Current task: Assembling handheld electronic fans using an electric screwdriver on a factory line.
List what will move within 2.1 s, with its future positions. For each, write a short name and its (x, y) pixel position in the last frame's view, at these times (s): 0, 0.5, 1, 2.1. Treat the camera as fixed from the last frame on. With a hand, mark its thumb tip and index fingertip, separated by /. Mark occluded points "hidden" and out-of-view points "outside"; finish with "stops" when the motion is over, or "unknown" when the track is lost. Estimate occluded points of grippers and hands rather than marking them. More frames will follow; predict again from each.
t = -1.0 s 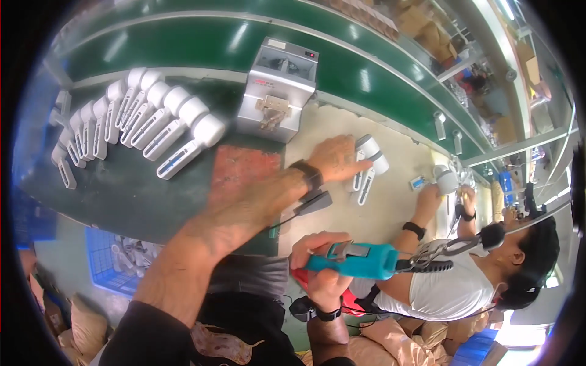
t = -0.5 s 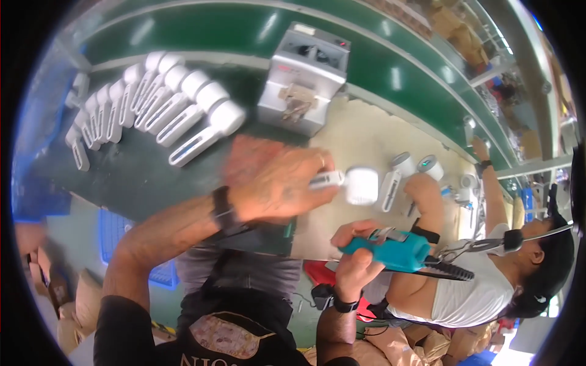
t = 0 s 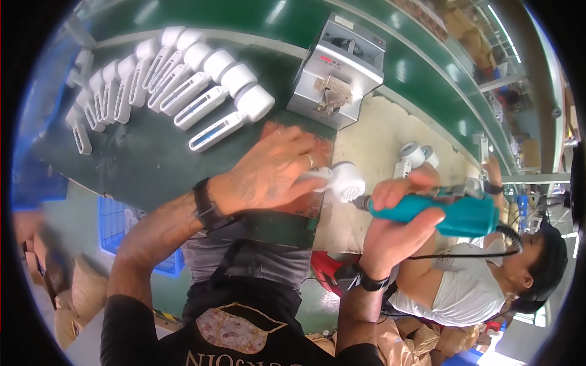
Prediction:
white handheld fan: (328, 179) (314, 173) (329, 176) (328, 175)
teal electric screwdriver: (432, 211) (394, 68) (422, 142) (417, 125)
right hand: (440, 212)/(405, 170) (380, 52)/(361, 55) (402, 121)/(379, 113) (394, 105)/(372, 105)

